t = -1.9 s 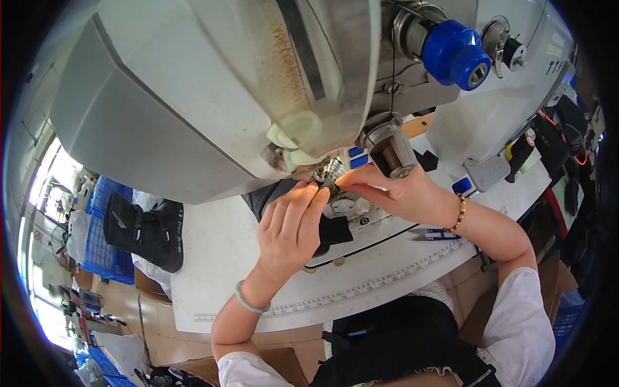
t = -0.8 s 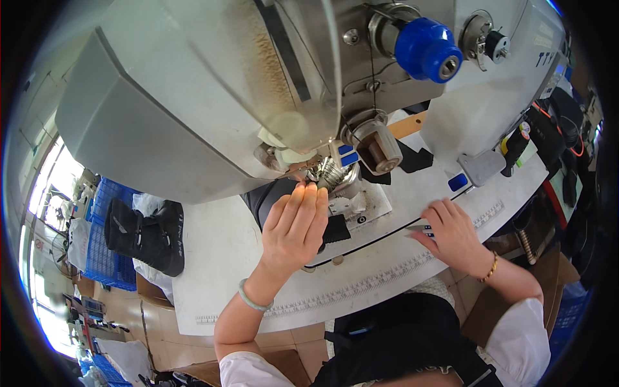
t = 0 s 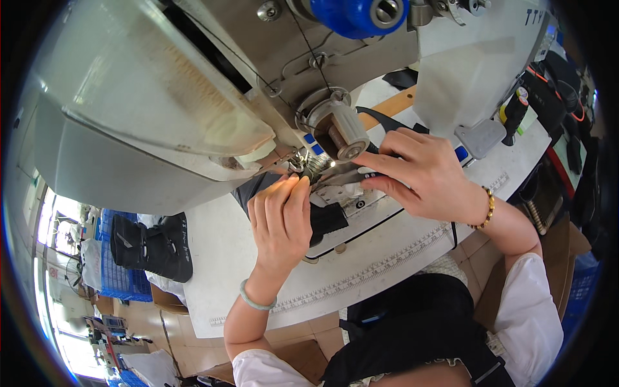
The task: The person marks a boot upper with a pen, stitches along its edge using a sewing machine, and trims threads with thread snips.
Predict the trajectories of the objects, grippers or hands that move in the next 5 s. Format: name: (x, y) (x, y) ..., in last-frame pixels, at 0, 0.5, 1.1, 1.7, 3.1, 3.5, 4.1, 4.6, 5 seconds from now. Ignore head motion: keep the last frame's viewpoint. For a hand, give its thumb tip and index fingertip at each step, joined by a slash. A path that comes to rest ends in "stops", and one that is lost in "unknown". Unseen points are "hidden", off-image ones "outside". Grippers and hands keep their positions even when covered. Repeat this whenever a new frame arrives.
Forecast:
black boot upper: (248, 195) (249, 198) (248, 203) (248, 201) (246, 200) (246, 194) (246, 196) (244, 198) (319, 218)
blue-handled thread snips: (360, 176) (346, 169) (347, 164) (342, 161) (338, 166) (338, 165) (364, 168) (333, 170) (334, 166)
left hand: (303, 186)/(302, 178) (300, 192)/(301, 180) (303, 200)/(310, 185) (307, 198)/(308, 184) (300, 195)/(301, 181) (290, 198)/(308, 181) (298, 199)/(307, 180) stops
right hand: (370, 182)/(357, 156) (360, 177)/(364, 163) (361, 171)/(346, 152) (363, 170)/(347, 153) (364, 172)/(341, 155) (366, 165)/(342, 148) (369, 182)/(356, 150) (356, 175)/(335, 159) (361, 169)/(334, 158)

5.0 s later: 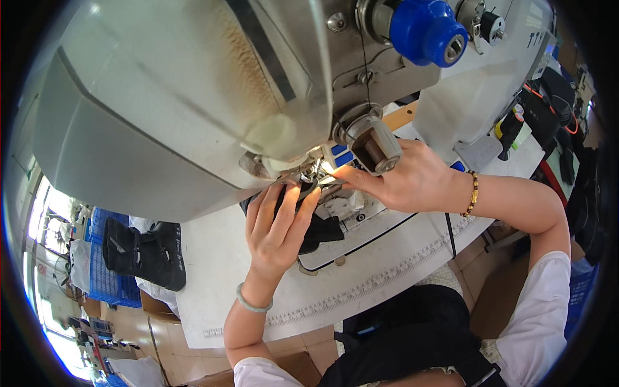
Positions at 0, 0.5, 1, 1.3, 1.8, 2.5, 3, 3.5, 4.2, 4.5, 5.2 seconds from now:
black boot upper: (324, 229) (323, 231) (324, 231) (247, 212) (248, 211) (328, 231) (251, 208) stops
blue-handled thread snips: (343, 178) (342, 177) (344, 179) (347, 176) (346, 176) (349, 176) (345, 189) (342, 190) (345, 192) (343, 188) (340, 187)
left hand: (302, 209)/(312, 191) (298, 206)/(308, 189) (302, 209)/(310, 193) (305, 206)/(310, 192) (303, 205)/(309, 192) (311, 198)/(300, 190) (309, 197)/(300, 191) (305, 197)/(299, 191) (308, 201)/(305, 192) stops
right hand: (367, 182)/(342, 170) (365, 182)/(345, 169) (363, 183)/(347, 169) (361, 180)/(351, 167) (363, 177)/(355, 167) (362, 184)/(352, 167) (361, 204)/(348, 182) (347, 201)/(342, 180) (353, 205)/(352, 185) (356, 198)/(357, 182) (354, 193)/(361, 181)

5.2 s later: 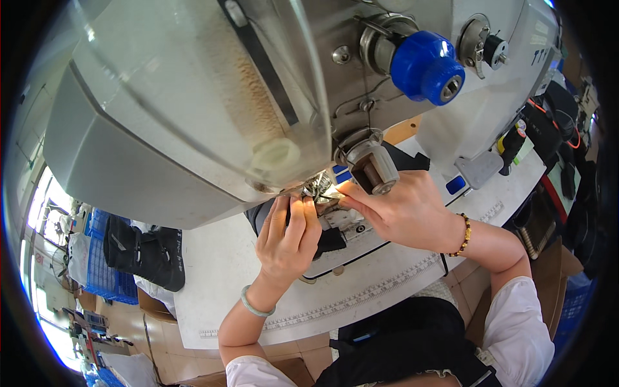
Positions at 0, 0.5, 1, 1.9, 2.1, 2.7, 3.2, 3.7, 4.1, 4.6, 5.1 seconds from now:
black boot upper: (256, 217) (256, 214) (253, 218) (252, 238) (250, 236) (256, 241) (270, 252) (276, 270) (277, 272) (294, 253) (247, 258)
blue-handled thread snips: (340, 198) (339, 197) (338, 198) (337, 194) (341, 191) (391, 200) (334, 243) (357, 239) stops
left hand: (305, 212)/(305, 203) (295, 215)/(302, 202) (288, 221)/(301, 201) (302, 242)/(304, 201) (296, 242)/(296, 202) (303, 240)/(299, 202) (290, 228)/(273, 199) (311, 230)/(292, 193) (318, 222)/(298, 201) (315, 245)/(291, 210) (326, 256)/(324, 220)
right hand: (353, 205)/(361, 193) (352, 201)/(363, 194) (353, 202)/(363, 196) (346, 202)/(351, 189) (350, 200)/(357, 189) (364, 210)/(374, 187) (315, 249)/(306, 237) (336, 250)/(329, 242) (334, 249)/(322, 241) (336, 251)/(322, 231) (337, 253)/(320, 233)

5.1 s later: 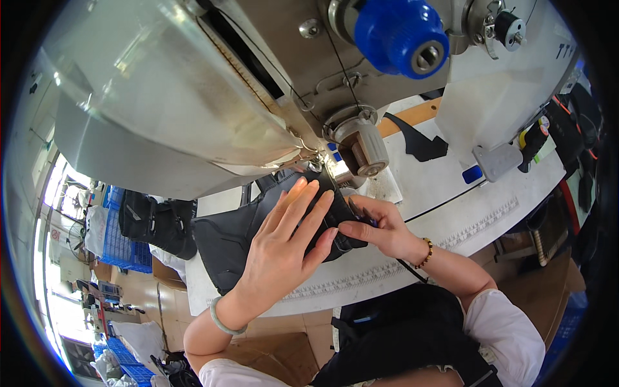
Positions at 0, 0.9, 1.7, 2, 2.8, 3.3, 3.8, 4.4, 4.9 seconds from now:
left hand: (330, 234)/(330, 197) (324, 257)/(322, 191) (321, 261)/(324, 192) (320, 258)/(319, 187) (321, 250)/(310, 206) (315, 252)/(310, 204) (311, 240)/(309, 205) stops
right hand: (341, 232)/(327, 210) (348, 232)/(347, 218) (343, 237)/(343, 228) (346, 238)/(350, 228) (346, 235)/(351, 225) (349, 239)/(348, 225) (348, 240)/(350, 226) (349, 241)/(348, 227) (341, 250)/(357, 235)

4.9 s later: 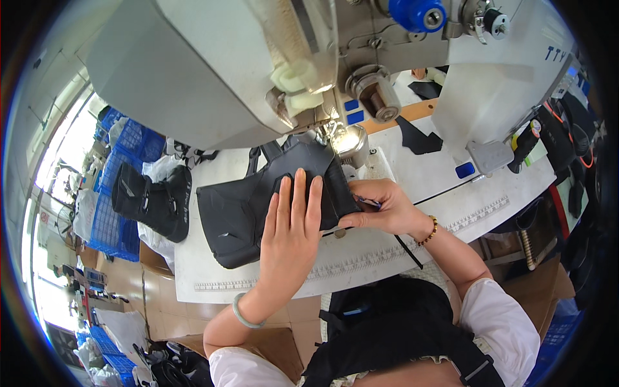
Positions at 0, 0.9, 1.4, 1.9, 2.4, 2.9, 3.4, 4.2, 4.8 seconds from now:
black boot upper: (259, 203) (262, 200) (262, 204) (260, 201) (260, 200) (263, 202) (282, 195) (281, 206) (305, 236)
blue-handled thread snips: (368, 203) (371, 206) (373, 206) (370, 201) (369, 196) (371, 185) (373, 180) (382, 166) (382, 158)
left hand: (311, 222)/(312, 181) (327, 175)/(327, 160) (330, 182)/(329, 161) (326, 173)/(324, 157) (328, 166)/(323, 156) (323, 161)/(313, 158) (279, 252)/(287, 207) (302, 259)/(303, 216) (324, 185)/(315, 145)
right hand: (341, 227)/(357, 214) (348, 226)/(359, 211) (351, 227)/(365, 213) (346, 220)/(361, 207) (342, 214)/(364, 202) (346, 206)/(362, 199) (350, 202)/(356, 197) (364, 192)/(363, 187) (369, 180)/(356, 170)

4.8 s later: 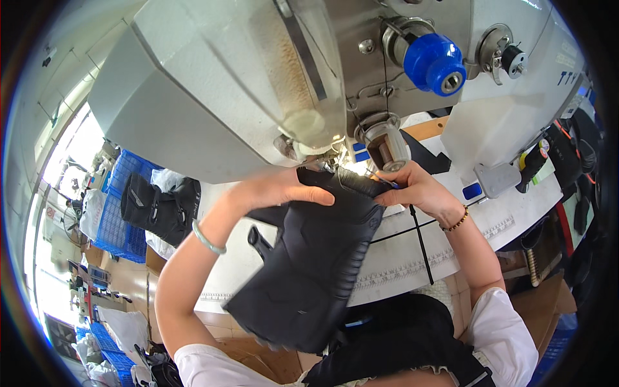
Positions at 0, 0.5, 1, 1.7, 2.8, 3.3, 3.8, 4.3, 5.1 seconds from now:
black boot upper: (309, 256) (322, 255) (324, 259) (326, 249) (328, 245) (330, 256) (339, 260) (336, 259) (329, 260)
blue-handled thread snips: (389, 181) hidden hidden (397, 167) (393, 160) (400, 160) (412, 152) (413, 149) hidden
left hand: (330, 208)/(323, 165) (336, 191)/(323, 171) (337, 190)/(320, 168) (376, 336)/(356, 321) (373, 327)/(346, 326) (336, 234)/(345, 194) (345, 237)/(353, 195) (345, 234)/(349, 193) (338, 224)/(339, 181)
right hand: (375, 204)/(363, 193) (385, 192)/(368, 184) (383, 187)/(375, 184) (383, 194)/(377, 183) (371, 179)/(383, 193) (370, 179)/(388, 187) (378, 175)/(384, 168) (378, 169)/(395, 165) (378, 160)/(394, 163)

